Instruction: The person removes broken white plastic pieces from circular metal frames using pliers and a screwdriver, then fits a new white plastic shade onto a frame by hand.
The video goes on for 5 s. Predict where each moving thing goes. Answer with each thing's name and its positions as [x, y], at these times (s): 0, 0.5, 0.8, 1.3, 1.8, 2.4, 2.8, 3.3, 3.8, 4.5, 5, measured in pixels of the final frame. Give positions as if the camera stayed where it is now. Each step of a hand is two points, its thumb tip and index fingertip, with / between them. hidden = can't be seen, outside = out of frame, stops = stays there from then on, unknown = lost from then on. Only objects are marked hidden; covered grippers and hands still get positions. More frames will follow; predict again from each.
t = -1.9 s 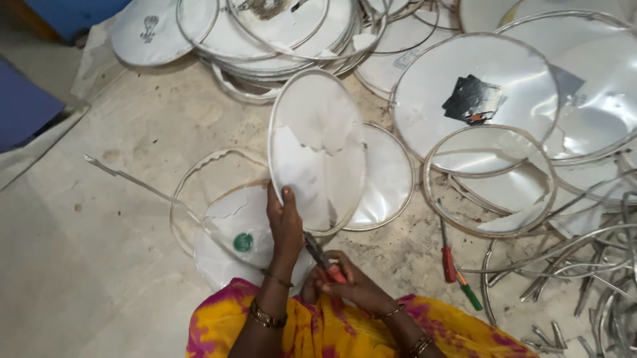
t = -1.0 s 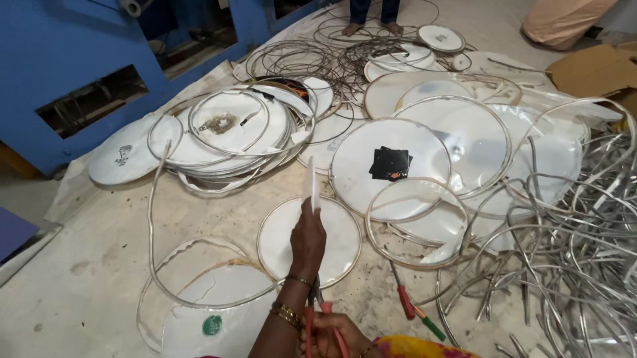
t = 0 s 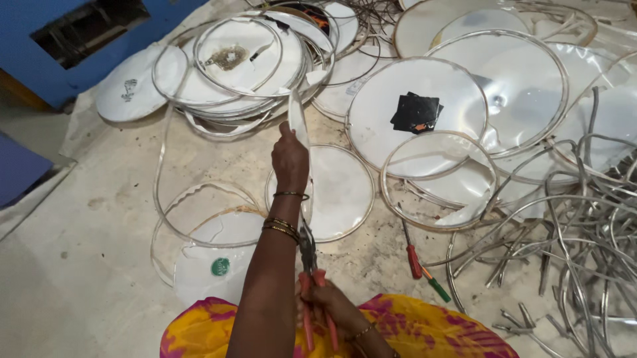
torn white plastic disc with metal rim: [301, 149] [276, 152] [280, 153] [307, 178] [348, 181] [328, 159] [324, 164] [314, 177] [323, 181] [321, 182] [316, 186]
red-handled pliers: [313, 278] [297, 315] [316, 292] [313, 295] [335, 286] [335, 309] [348, 290] [351, 290] [348, 288] [332, 293] [321, 291]
long curved metal strip: [159, 211] [269, 295] outside stops
short bent metal strip: hidden hidden hidden hidden hidden [303, 226] [320, 237] [344, 228] [349, 247] [332, 268] [321, 275]
left hand: [292, 134]/[289, 129] [256, 140]/[253, 133] [249, 137]/[249, 131] [272, 151]/[274, 147] [333, 178]/[327, 168] [290, 143]/[288, 148] [300, 143]/[297, 143] [313, 145]/[296, 139] [327, 157]/[312, 145] [318, 166]/[306, 153] [310, 170]/[301, 158]
right hand: [306, 292]/[299, 289] [299, 339]/[297, 331] [313, 314]/[297, 296] [312, 319]/[297, 301] [334, 294]/[318, 279] [339, 310]/[337, 301] [342, 306]/[350, 286] [355, 302]/[340, 291] [358, 310]/[332, 285] [340, 313]/[321, 294] [329, 308]/[307, 288]

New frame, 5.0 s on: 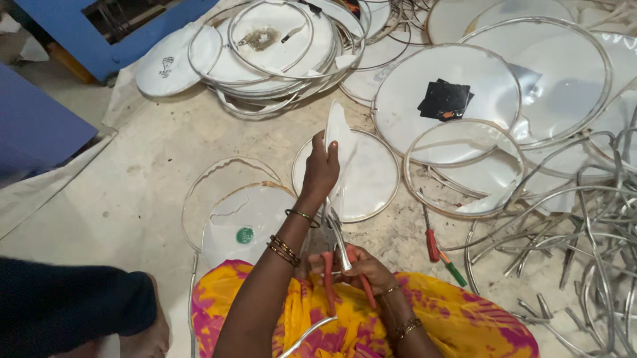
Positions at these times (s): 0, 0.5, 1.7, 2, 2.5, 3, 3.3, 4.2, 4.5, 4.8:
torn white plastic disc with metal rim: [339, 159] [342, 144] [339, 150] [343, 173] [334, 180] [295, 193] [293, 196] [318, 202] [313, 206] [303, 194]
red-handled pliers: [338, 259] [346, 257] [378, 212] [385, 213] [416, 224] [375, 237] [365, 254] stops
green and orange screwdriver: [451, 267] [451, 267] [451, 267] [451, 267] [451, 267] [451, 267] [451, 267] [376, 217] [346, 211] [348, 204]
short bent metal strip: [339, 242] [347, 237] [365, 206] [388, 193] [411, 208] hidden hidden hidden hidden hidden
left hand: [335, 143]/[326, 132] [342, 140]/[332, 137] [339, 112]/[315, 108] [362, 145]/[344, 146] [333, 180]/[320, 184] [260, 179]/[261, 186] [263, 190]/[265, 190] [306, 212]/[305, 201] [348, 242]/[339, 207] [329, 242]/[323, 212]
right hand: [346, 272]/[326, 253] [354, 270]/[327, 256] [376, 231]/[379, 210] [376, 232]/[386, 211] [409, 215]/[410, 214] [367, 247]/[382, 231] [398, 234]/[401, 234] [376, 215]/[376, 221] [338, 204]/[342, 207] [350, 197]/[345, 191]

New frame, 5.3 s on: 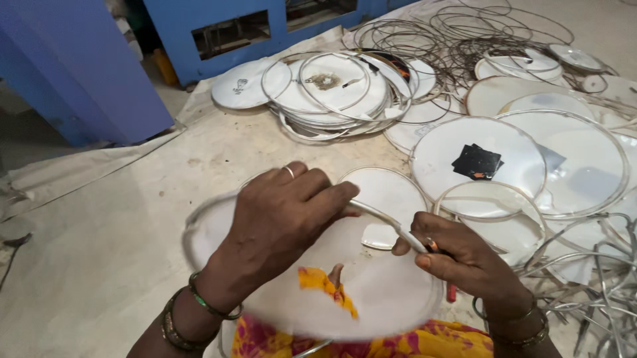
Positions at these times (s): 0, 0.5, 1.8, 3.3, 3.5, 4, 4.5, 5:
torn white plastic disc with metal rim: [314, 268] [302, 282] [303, 309] [301, 314] [302, 312] [298, 312] [296, 312] [294, 309]
green and orange screwdriver: [430, 245] [400, 242] [368, 263] [372, 264] [363, 263] [359, 261] [356, 263] [365, 255]
left hand: [347, 215]/[345, 195] [297, 212]/[295, 201] [292, 242]/[290, 232] [297, 251]/[295, 242] [295, 249]/[293, 241] [290, 249]/[288, 243] [287, 250]/[284, 243] [280, 244]/[278, 237]
right hand: [417, 254]/[402, 247] [390, 252]/[385, 226] [364, 268]/[358, 253] [373, 269]/[365, 267] [365, 268]/[355, 265] [363, 269]/[348, 259] [361, 266]/[348, 260] [365, 265]/[354, 247]

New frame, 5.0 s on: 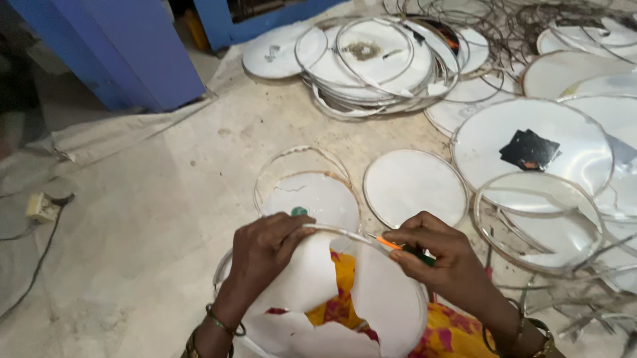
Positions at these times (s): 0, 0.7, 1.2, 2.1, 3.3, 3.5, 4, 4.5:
green and orange screwdriver: [401, 248] [372, 229] [372, 230] [373, 230] [384, 229] [380, 232] [378, 235] [372, 232]
left hand: [311, 229]/[309, 221] [319, 210]/[319, 208] stops
right hand: [400, 258]/[389, 238] [372, 239]/[369, 225] [376, 239]/[372, 225] [376, 237]/[370, 225] [379, 237]/[368, 221] [375, 236]/[370, 222] stops

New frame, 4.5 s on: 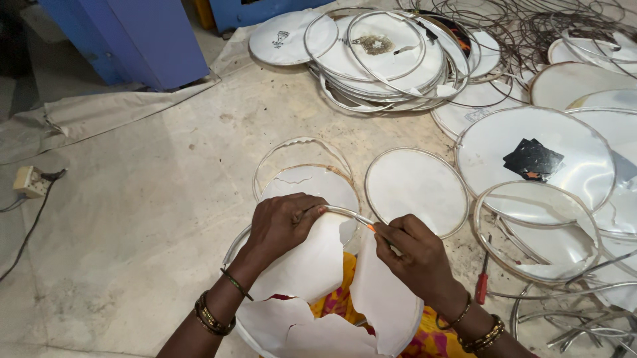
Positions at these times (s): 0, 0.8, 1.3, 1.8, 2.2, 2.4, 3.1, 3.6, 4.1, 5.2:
green and orange screwdriver: [380, 234] [386, 237] [383, 237] [381, 238] [379, 241] [381, 241] [375, 240] [376, 235] [370, 239] [367, 239]
left hand: [323, 208]/[325, 205] [319, 214]/[322, 210] [317, 218]/[320, 214] [319, 217]/[323, 213] [319, 216]/[322, 213] [318, 218]/[321, 212] [309, 220]/[314, 214] [310, 218]/[314, 212] [306, 223]/[308, 217] [309, 216]/[311, 213]
right hand: [378, 237]/[376, 224] [383, 243]/[372, 228] [384, 242]/[371, 235] [381, 240]/[370, 236] [380, 241]/[368, 237] [384, 246]/[372, 238] [379, 245]/[368, 238] [379, 240]/[366, 235] [372, 246]/[365, 247] [360, 241]/[362, 238]

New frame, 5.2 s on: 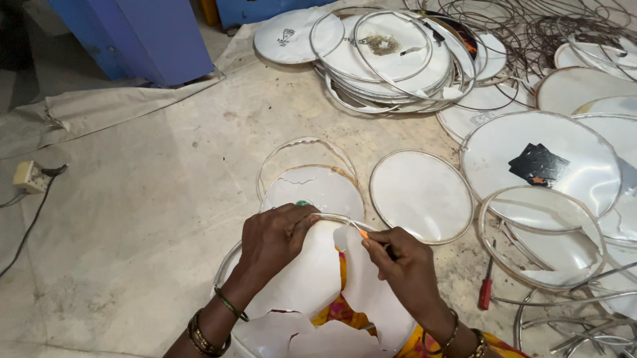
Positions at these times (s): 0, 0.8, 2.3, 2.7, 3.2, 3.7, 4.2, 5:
torn white plastic disc with metal rim: [318, 293] [325, 301] [311, 295] [317, 301] [317, 301] [320, 299] [314, 300] [310, 304]
green and orange screwdriver: [372, 241] [365, 249] hidden [364, 224] [365, 237] [355, 233] [344, 228] [342, 232]
left hand: [314, 217]/[316, 214] [306, 236]/[313, 229] [300, 219]/[301, 215] [303, 224]/[303, 218] [307, 234]/[306, 226] [301, 234]/[301, 227] [297, 223]/[297, 219] [300, 225]/[298, 222]
right hand: [365, 242]/[366, 239] [368, 248]/[360, 257] [306, 259]/[308, 253] [377, 194]/[371, 190] [368, 218]/[355, 245] [336, 224]/[334, 245] [337, 245]/[346, 232] [343, 246]/[345, 226]

